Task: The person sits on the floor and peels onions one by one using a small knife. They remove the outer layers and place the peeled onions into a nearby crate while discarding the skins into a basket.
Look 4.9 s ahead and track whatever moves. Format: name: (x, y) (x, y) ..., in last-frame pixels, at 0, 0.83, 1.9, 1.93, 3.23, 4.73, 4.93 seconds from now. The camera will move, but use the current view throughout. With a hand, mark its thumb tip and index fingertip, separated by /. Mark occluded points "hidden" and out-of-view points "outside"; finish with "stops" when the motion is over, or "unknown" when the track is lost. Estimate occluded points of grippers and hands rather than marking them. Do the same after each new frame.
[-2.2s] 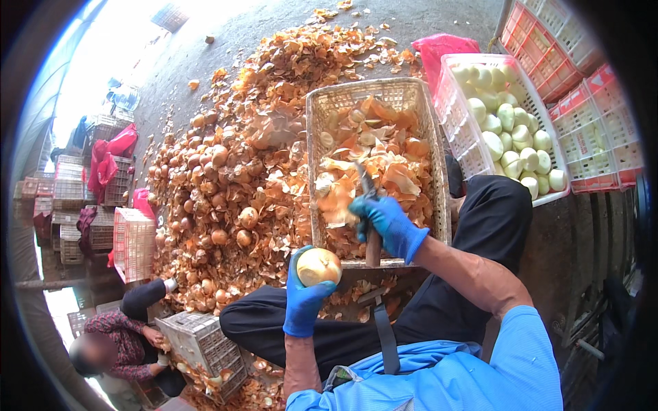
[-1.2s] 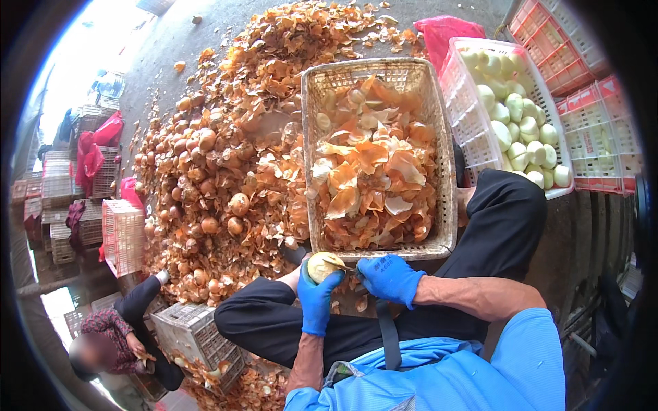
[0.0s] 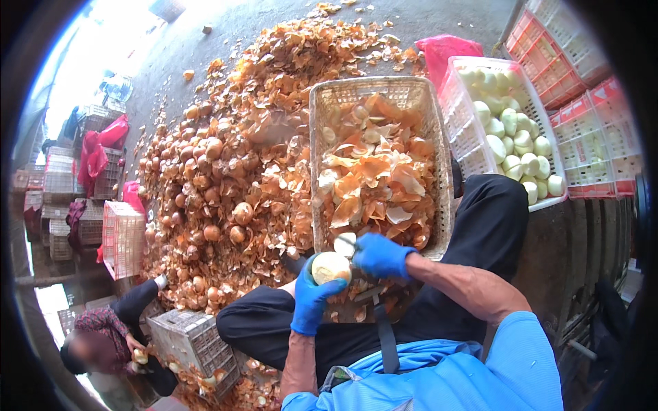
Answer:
yellow onion: (331, 269) (328, 256) (331, 247) (335, 247) (349, 225) (364, 206) (359, 213)
small curved knife with wooden handle: (360, 249) (390, 194) (367, 228) (371, 225) (376, 215) (391, 206) (387, 208)
round onion end slice: (345, 245) (380, 166) stops
left hand: (342, 279)/(328, 255) (344, 278)/(316, 234) (317, 251)/(317, 232) (312, 249)/(319, 232) (307, 247)/(304, 235) (329, 241)/(324, 230) (321, 239)/(321, 219)
right hand: (356, 254)/(358, 256) (366, 204)/(372, 211) (354, 238)/(348, 232) (356, 235)/(350, 231) (373, 215)/(350, 220) (395, 186)/(362, 200) (384, 196)/(359, 209)

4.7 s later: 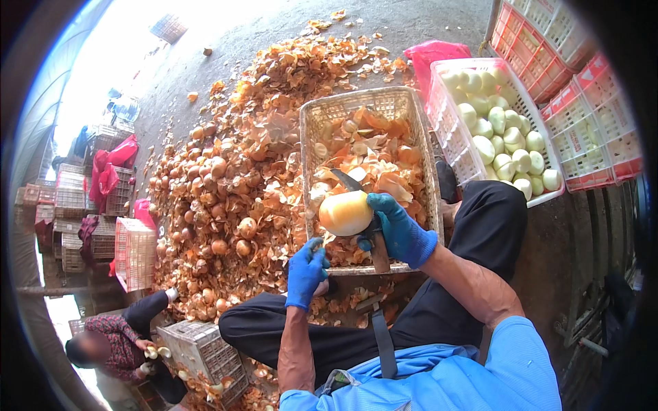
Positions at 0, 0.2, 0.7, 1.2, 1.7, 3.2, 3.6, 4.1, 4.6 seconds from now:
yellow onion: (345, 214) (342, 220) (322, 246) (324, 247) (313, 257) (306, 260) (321, 259) (297, 261) (308, 271)
small curved knife with wooden handle: (371, 213) (368, 215) (357, 220) (357, 226) (348, 231) (337, 273) (339, 271) (333, 267) (340, 257)
left hand: (323, 250)/(319, 240) (310, 246)/(312, 229) (324, 262)/(313, 229) (316, 258)/(316, 232) (308, 273)/(311, 241) (303, 266)/(307, 248) (302, 262)/(326, 246) (289, 270)/(303, 249) (330, 289)/(295, 250)
right hand: (372, 194)/(345, 208) (363, 204)/(343, 218) (337, 228)/(338, 234) (339, 228)/(343, 237) (335, 239)/(340, 245) (333, 282)/(338, 277) (334, 278)/(341, 276) (330, 277)/(334, 276) (331, 266)/(328, 256)

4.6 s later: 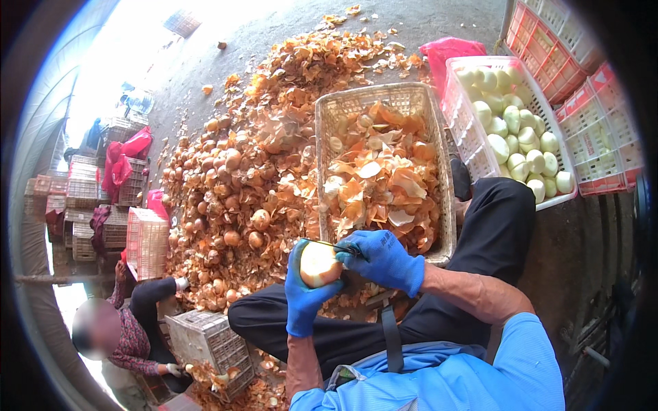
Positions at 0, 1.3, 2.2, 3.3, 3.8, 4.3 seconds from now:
yellow onion: (320, 264) (309, 264) (321, 261) (330, 267) (330, 266) (333, 271)
small curved knife with wooden handle: (352, 251) (364, 223) (353, 248) (354, 231) (353, 230) (353, 254)
left hand: (340, 282)/(308, 243) (311, 282)/(310, 249) (326, 276)/(319, 242) (329, 281)/(326, 248) (321, 280)/(331, 250) (339, 285)/(335, 255)
right hand: (343, 259)/(340, 250) (354, 237)/(353, 242) (342, 258)/(339, 247) (353, 243)/(354, 240) (347, 243)/(346, 229) (353, 266)/(353, 259)

